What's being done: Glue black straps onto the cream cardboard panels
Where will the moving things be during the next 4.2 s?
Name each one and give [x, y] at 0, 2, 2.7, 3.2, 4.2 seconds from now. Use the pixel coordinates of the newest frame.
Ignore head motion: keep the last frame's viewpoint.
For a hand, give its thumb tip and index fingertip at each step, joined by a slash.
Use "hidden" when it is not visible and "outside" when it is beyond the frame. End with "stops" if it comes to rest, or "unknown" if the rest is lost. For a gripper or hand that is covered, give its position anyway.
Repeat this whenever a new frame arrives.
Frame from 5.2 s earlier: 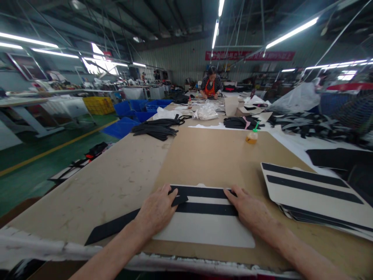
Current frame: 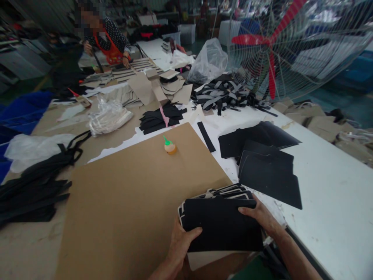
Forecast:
black-backed cream panel with two straps: [221, 225] hidden outside outside outside
stack of cream panels with straps: [220, 219] hidden outside outside outside

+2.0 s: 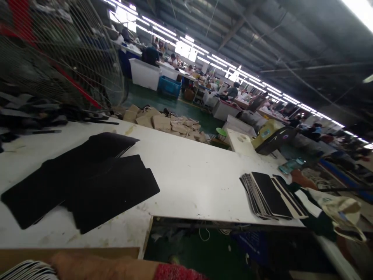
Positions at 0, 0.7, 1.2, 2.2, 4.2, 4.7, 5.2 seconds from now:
black-backed cream panel with two straps: hidden [210, 222] [226, 191] [223, 187] [231, 170] hidden hidden
stack of cream panels with straps: hidden [227, 202] [238, 182] [229, 181] [231, 171] hidden hidden
loose black panels: [111, 191] [111, 191] [111, 191] [111, 191] [111, 191] [111, 191] [119, 190]

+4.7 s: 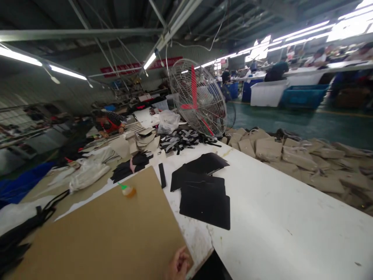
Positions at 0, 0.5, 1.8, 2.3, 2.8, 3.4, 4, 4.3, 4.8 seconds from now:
loose black panels: [205, 201] [194, 198] [183, 166] [179, 169] [175, 150] stops
stack of plain black-backed cream panels: hidden hidden hidden hidden [191, 207] [202, 176] [203, 180] [204, 180] [211, 190]
left hand: [185, 254]/[185, 244] [190, 234]/[191, 229] unknown

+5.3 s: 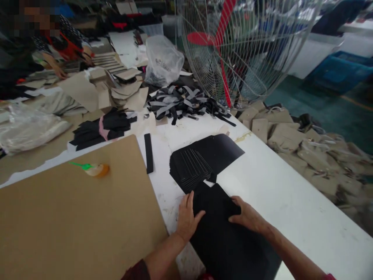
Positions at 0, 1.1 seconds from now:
stack of plain black-backed cream panels: [227, 235] outside
left hand: [201, 210]/[193, 192] outside/[49, 269]
right hand: [233, 221]/[229, 201] outside

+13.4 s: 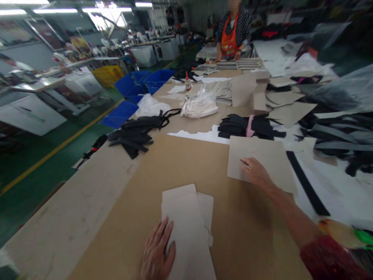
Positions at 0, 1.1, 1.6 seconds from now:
plain cream panel: [186, 236] [186, 251] [260, 198]
right hand: [241, 169]/[238, 163] [207, 234]/[204, 234] [265, 178]/[258, 174]

